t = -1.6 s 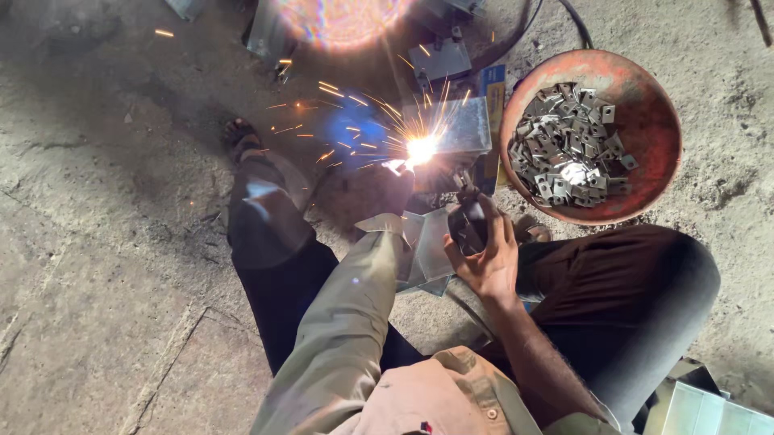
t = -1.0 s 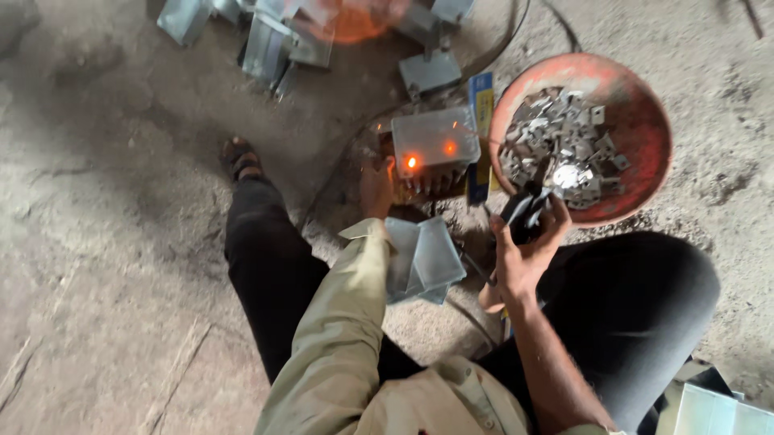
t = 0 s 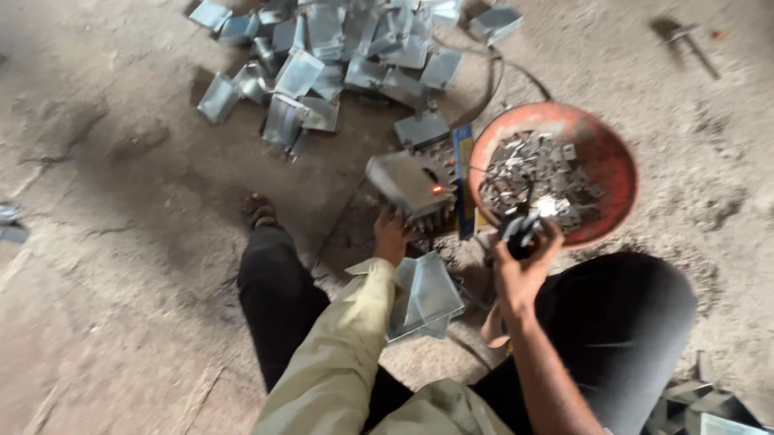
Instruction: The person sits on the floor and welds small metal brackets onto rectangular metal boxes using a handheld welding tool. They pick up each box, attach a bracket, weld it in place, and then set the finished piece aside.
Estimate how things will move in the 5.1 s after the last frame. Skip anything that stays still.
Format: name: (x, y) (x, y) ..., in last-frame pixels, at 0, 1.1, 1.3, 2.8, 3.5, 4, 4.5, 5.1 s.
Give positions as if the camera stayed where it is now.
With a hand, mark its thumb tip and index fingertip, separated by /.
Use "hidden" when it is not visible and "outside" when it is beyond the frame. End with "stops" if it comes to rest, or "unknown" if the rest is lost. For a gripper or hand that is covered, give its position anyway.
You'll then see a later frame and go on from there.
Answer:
black welding electrode holder: (521, 232) (462, 231) (461, 231) (458, 235) (460, 231) (460, 230) (466, 229) (538, 214)
rectangular galvanized metal box: (408, 184) (398, 173) (397, 173) (395, 172) (392, 170) (391, 171) (391, 171) (412, 173)
left hand: (396, 210)/(397, 210) (400, 203)/(401, 196) (400, 203)/(400, 196) (397, 204)/(395, 193) (397, 202)/(397, 197) (397, 203)/(397, 197) (395, 201)/(397, 197) (426, 202)/(431, 203)
right hand: (493, 240)/(538, 218) (448, 247)/(473, 204) (449, 247)/(474, 207) (446, 248)/(470, 211) (445, 246)/(471, 206) (446, 246)/(469, 208) (449, 243)/(475, 206) (506, 225)/(559, 208)

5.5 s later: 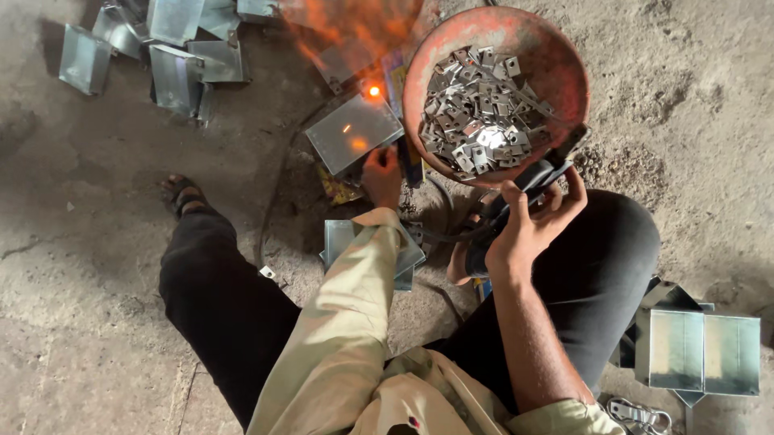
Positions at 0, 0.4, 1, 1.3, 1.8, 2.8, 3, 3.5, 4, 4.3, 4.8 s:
black welding electrode holder: (536, 179) (548, 177) (527, 183) (494, 192) (447, 196) (388, 220) (389, 221) (384, 217) (384, 217) (385, 220) (376, 223)
small metal bracket with hole: hidden hidden (362, 184) (344, 173) (355, 171) (344, 170) (344, 173) (341, 172) stops
left hand: (399, 149)/(396, 150) (465, 162)/(459, 144) (369, 185)/(357, 173) (355, 172)/(349, 170) (355, 172)/(346, 166) (338, 172)/(338, 180) (338, 174)/(340, 182) (340, 171)/(342, 178) (338, 175)/(343, 174) (339, 172)/(341, 173) (338, 168)/(339, 171)
right hand: (508, 189)/(566, 170) (520, 185)/(575, 172) (500, 195)/(554, 174) (467, 207)/(517, 179) (422, 216)/(469, 179) (365, 243)/(396, 202) (368, 245)/(398, 204) (365, 242)/(391, 198) (364, 239)/(389, 199) (364, 239)/(385, 199) (365, 243)/(378, 202)

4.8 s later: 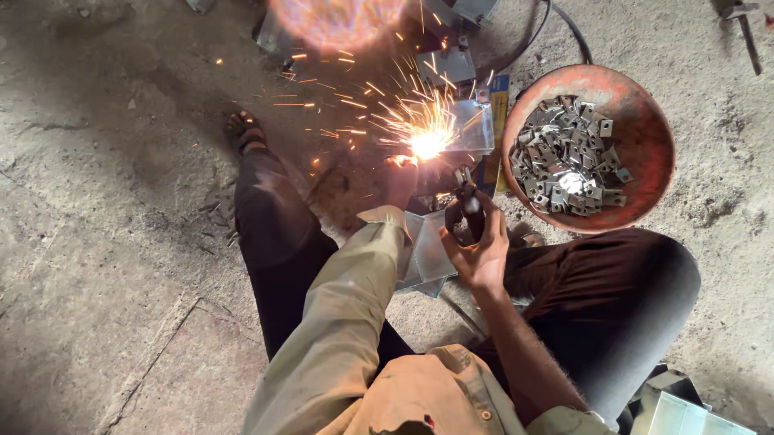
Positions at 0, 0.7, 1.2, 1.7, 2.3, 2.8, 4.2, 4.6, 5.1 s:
black welding electrode holder: (467, 215) (534, 226) (551, 227) (552, 208) (520, 217) (503, 216) (506, 210) (558, 208) (562, 215)
rectangular galvanized metal box: (452, 128) (446, 130) (431, 151) (434, 141) (421, 135) (417, 130) (418, 129) (417, 137) (428, 121)
small metal bracket with hole: (483, 95) (476, 98) (445, 100) (416, 101) (397, 101) (393, 104) hidden hidden hidden
small metal bracket with hole: (414, 160) (413, 160) (428, 195) (462, 170) (463, 157) hidden hidden hidden hidden
left hand: (411, 159)/(408, 163) (405, 132)/(385, 122) (385, 151)/(397, 154) (404, 154)/(413, 150) (410, 163)/(414, 156) (412, 170)/(414, 160) (412, 163)/(414, 162) (413, 170)/(408, 157) (435, 148)/(435, 134)
right hand: (446, 230)/(479, 195) (552, 220)/(529, 216) (563, 219)/(548, 221) (523, 213)/(566, 209) (489, 236)/(537, 200) (479, 231)/(522, 192) (480, 229)/(522, 191) (527, 214)/(575, 201) (538, 221)/(579, 214)

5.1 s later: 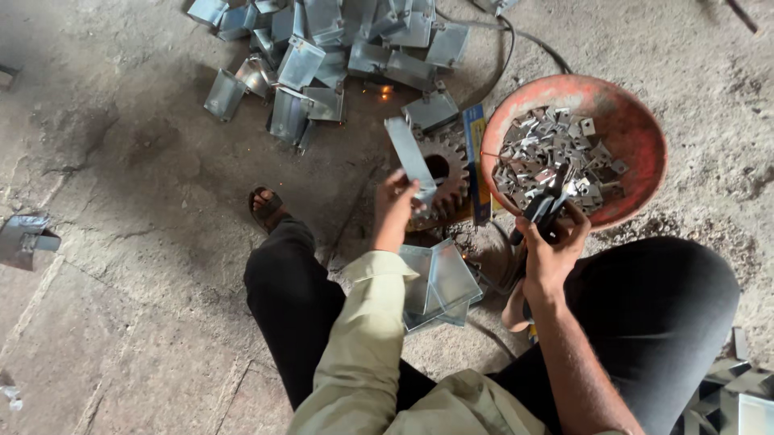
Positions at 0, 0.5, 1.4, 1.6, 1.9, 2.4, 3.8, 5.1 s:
black welding electrode holder: (545, 210) (538, 209) (538, 199) (547, 197) (553, 195) (582, 193) (596, 203) (512, 213)
rectangular galvanized metal box: (410, 158) outside hidden hidden hidden hidden hidden hidden
rectangular galvanized metal box: (415, 278) (415, 278) (422, 274) (405, 222) (427, 162) (437, 153) (441, 165) (441, 165)
left hand: (416, 180)/(415, 168) (348, 166)/(338, 156) (410, 250)/(408, 251) (372, 199)/(377, 199) (374, 158)/(380, 159) (420, 160)/(400, 148) (505, 176)/(500, 169) (420, 246)/(418, 244)
right hand: (522, 222)/(564, 205) (516, 220)/(555, 203) (518, 207)/(557, 191) (528, 205)/(568, 191) (534, 203)/(574, 190) (560, 204)/(601, 194) (578, 207)/(620, 202) (494, 224)/(531, 201)

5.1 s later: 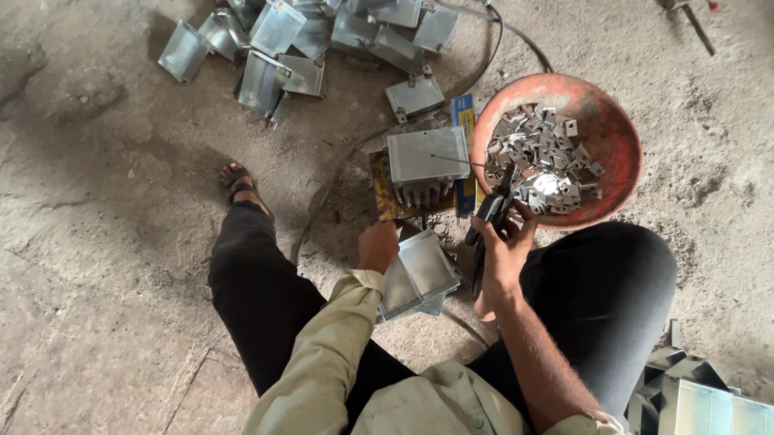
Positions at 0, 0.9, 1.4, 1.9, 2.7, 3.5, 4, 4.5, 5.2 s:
black welding electrode holder: (495, 211) (477, 215) (454, 222) (445, 230) (444, 231) (445, 231) (479, 219) (501, 210) (520, 214)
rectangular galvanized metal box: (428, 155) (428, 155) (428, 155) (428, 155) (428, 155) (428, 155) (428, 155) (428, 155) (424, 178)
small metal bracket with hole: hidden (392, 188) (398, 185) (399, 184) (401, 187) (402, 188) (402, 186) (402, 186) (415, 225)
left hand: (392, 234)/(390, 232) (392, 190)/(389, 189) (395, 189)/(398, 198) (395, 188)/(398, 200) (397, 193)/(403, 197) (401, 191)/(403, 194) (399, 190)/(396, 199) (353, 183)/(357, 188) (367, 177)/(373, 182)
right hand: (477, 221)/(513, 202) (456, 225)/(495, 201) (433, 242)/(467, 211) (425, 246)/(456, 212) (424, 246)/(454, 212) (425, 246)/(453, 212) (455, 231)/(494, 204) (479, 222)/(520, 201) (501, 222)/(539, 206)

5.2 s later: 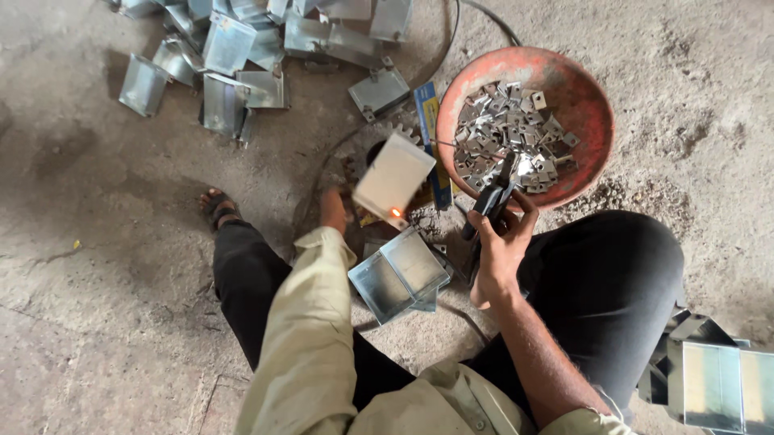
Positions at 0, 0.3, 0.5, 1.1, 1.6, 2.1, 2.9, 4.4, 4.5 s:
black welding electrode holder: (493, 203) (500, 203) (510, 202) (531, 219) (527, 200) (534, 205) (428, 223) (432, 224) (434, 225)
rectangular galvanized metal box: (394, 178) (434, 234) (449, 242) (442, 235) (450, 230) (412, 197) (351, 163) stops
small metal bracket with hole: (398, 222) (403, 225) (402, 226) hidden hidden hidden (405, 171) hidden hidden
left hand: (341, 182)/(349, 185) (394, 221)/(397, 220) (405, 224)/(407, 220) (458, 258)/(460, 249) (479, 268)/(475, 262) (360, 194)/(363, 200) (360, 185)/(366, 186) stops
right hand: (475, 215)/(512, 191) (482, 211)/(519, 191) (493, 210)/(533, 194) (524, 218)/(557, 207) (510, 211)/(548, 195) (517, 215)/(555, 200) (420, 247)/(439, 205) stops

